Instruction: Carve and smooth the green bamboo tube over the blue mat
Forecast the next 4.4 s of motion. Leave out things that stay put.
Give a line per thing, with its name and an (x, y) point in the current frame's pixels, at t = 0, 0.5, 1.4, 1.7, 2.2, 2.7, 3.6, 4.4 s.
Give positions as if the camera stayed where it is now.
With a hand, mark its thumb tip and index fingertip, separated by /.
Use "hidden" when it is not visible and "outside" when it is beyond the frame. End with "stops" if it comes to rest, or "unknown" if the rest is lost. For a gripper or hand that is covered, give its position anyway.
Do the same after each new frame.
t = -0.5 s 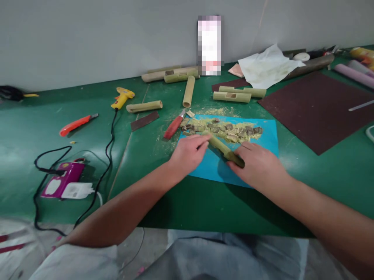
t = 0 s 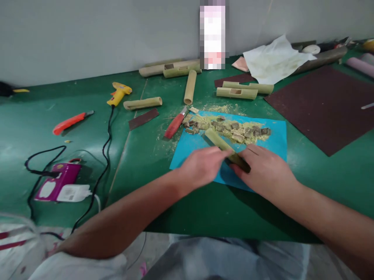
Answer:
left hand: (217, 151)/(228, 146) (219, 153)/(229, 149) (208, 141)/(214, 135) (219, 149)/(224, 144) (211, 143)/(218, 139) (216, 150)/(224, 145) (215, 149)/(223, 144) (216, 151)/(223, 147)

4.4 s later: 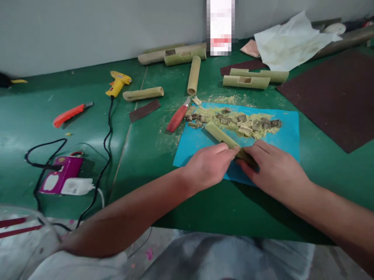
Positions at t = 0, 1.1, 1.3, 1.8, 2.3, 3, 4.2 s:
left hand: (223, 146)/(230, 142) (220, 141)/(226, 138) (220, 141)/(225, 136) (222, 143)/(227, 137) (220, 144)/(227, 138) (222, 145)/(231, 140) (214, 133)/(220, 129)

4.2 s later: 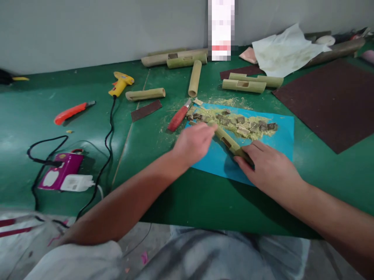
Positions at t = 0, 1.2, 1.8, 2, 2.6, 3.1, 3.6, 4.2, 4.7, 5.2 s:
left hand: (213, 133)/(219, 130) (205, 125)/(211, 121) (213, 133)/(218, 131) (214, 136)/(220, 131) (207, 128)/(212, 124) (218, 139)/(224, 135) (214, 136)/(219, 131) (219, 142)/(228, 138) stops

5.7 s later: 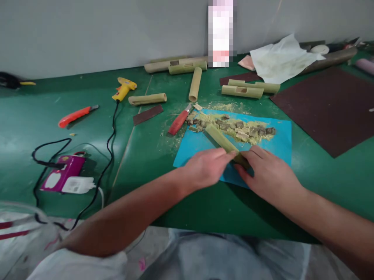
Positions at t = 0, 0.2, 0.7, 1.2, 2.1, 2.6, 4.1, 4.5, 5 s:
small folded piece of dark sandpaper: hidden hidden hidden (198, 136) hidden hidden (194, 128) (193, 133) (195, 132)
left hand: (219, 148)/(228, 143) (215, 140)/(222, 135) (213, 135)/(220, 132) (204, 130)/(211, 125) (205, 130)/(213, 127) (204, 132)/(212, 127) (200, 124)/(208, 122) (201, 130)/(209, 127) (199, 126)/(207, 122)
right hand: (238, 163)/(242, 164) (237, 162)/(242, 165) (238, 162)/(243, 165) (240, 162)/(245, 166) (238, 159)/(242, 164) (237, 160)/(243, 164) (236, 161)/(241, 166) (249, 156)/(255, 157) (247, 154)/(251, 154)

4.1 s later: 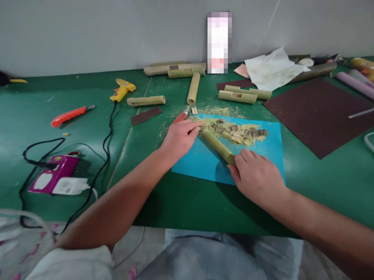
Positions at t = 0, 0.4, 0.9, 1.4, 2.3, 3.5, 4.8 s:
green bamboo tube with rectangular cutout: (223, 151) (230, 148) (230, 146) (230, 146) (227, 153) (231, 148) (230, 145)
small folded piece of dark sandpaper: (191, 131) (190, 135) (192, 135) (193, 139) (211, 155) (193, 138) (196, 143)
left hand: (197, 127)/(204, 124) (198, 132)/(205, 130) (196, 128)/(203, 125) (199, 137)/(206, 130) (216, 149)/(222, 145) (199, 135)/(207, 129) (203, 139)/(208, 134)
right hand: (231, 163)/(236, 167) (243, 157)/(249, 159) (241, 155)/(245, 156) (242, 154)/(246, 153) (235, 163)/(242, 168) (236, 157)/(241, 150) (234, 152)/(236, 143)

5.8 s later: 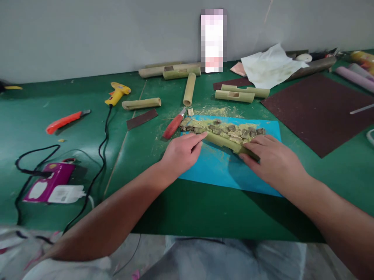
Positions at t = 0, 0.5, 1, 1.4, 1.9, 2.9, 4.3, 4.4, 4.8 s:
green bamboo tube with rectangular cutout: (231, 146) (231, 145) (230, 146) (230, 151) (231, 151) (227, 153) stops
left hand: (201, 142)/(208, 134) (201, 141)/(209, 132) (201, 139)/(207, 132) (199, 138)/(205, 131) (202, 141)/(209, 134) (206, 142)/(213, 138) (209, 145)/(218, 141) (204, 140)/(212, 135) (209, 146)/(216, 141)
right hand: (241, 153)/(242, 153) (240, 153)/(244, 156) (240, 155)/(243, 157) (238, 157)/(243, 158) (250, 162)/(254, 161) (237, 165)/(243, 167) stops

